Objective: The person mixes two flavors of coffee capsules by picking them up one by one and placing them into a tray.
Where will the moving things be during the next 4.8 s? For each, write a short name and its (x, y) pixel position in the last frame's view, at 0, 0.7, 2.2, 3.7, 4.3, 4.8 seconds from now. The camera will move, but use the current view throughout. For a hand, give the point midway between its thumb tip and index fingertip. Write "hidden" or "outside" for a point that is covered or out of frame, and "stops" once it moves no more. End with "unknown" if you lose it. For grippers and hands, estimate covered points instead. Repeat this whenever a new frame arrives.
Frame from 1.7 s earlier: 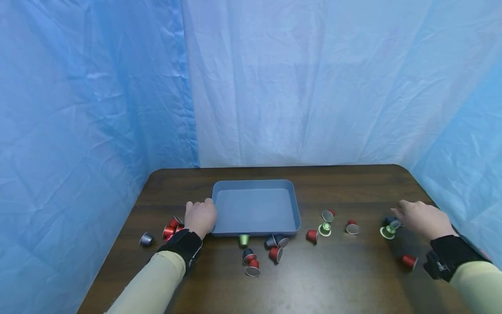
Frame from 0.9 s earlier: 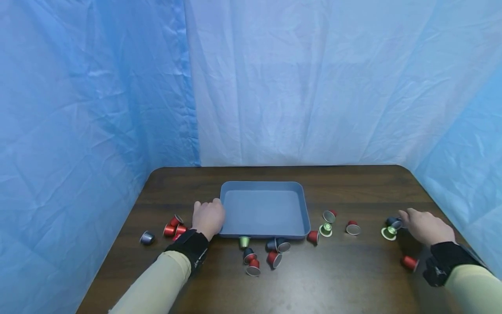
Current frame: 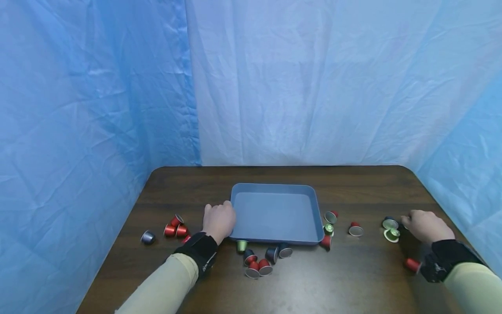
green coffee capsule: hidden (391, 199) (315, 207) (312, 234) stops

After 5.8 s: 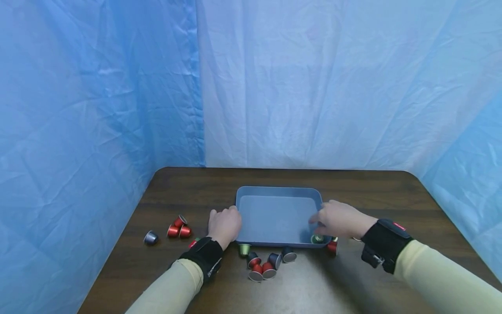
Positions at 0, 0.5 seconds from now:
right hand: (310, 230) (322, 219)

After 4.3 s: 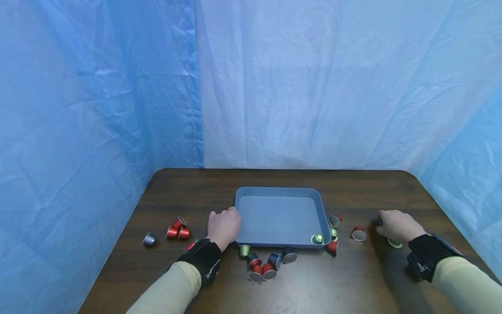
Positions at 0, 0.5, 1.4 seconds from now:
dark blue coffee capsule: (380, 222) (379, 219) (368, 210)
right hand: (376, 226) (376, 223) (360, 215)

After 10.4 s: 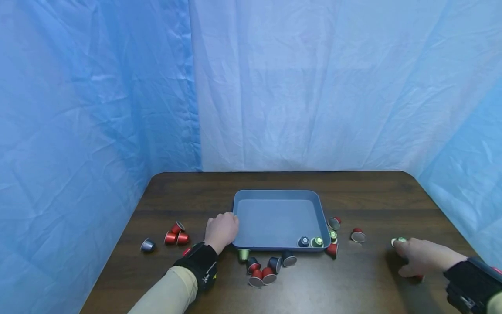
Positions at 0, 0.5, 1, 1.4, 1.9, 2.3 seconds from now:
red coffee capsule: (420, 277) (418, 277) (410, 265) (396, 246) (377, 224) (371, 216)
right hand: (391, 261) (400, 266) (397, 260) (387, 245) (371, 231) (364, 224)

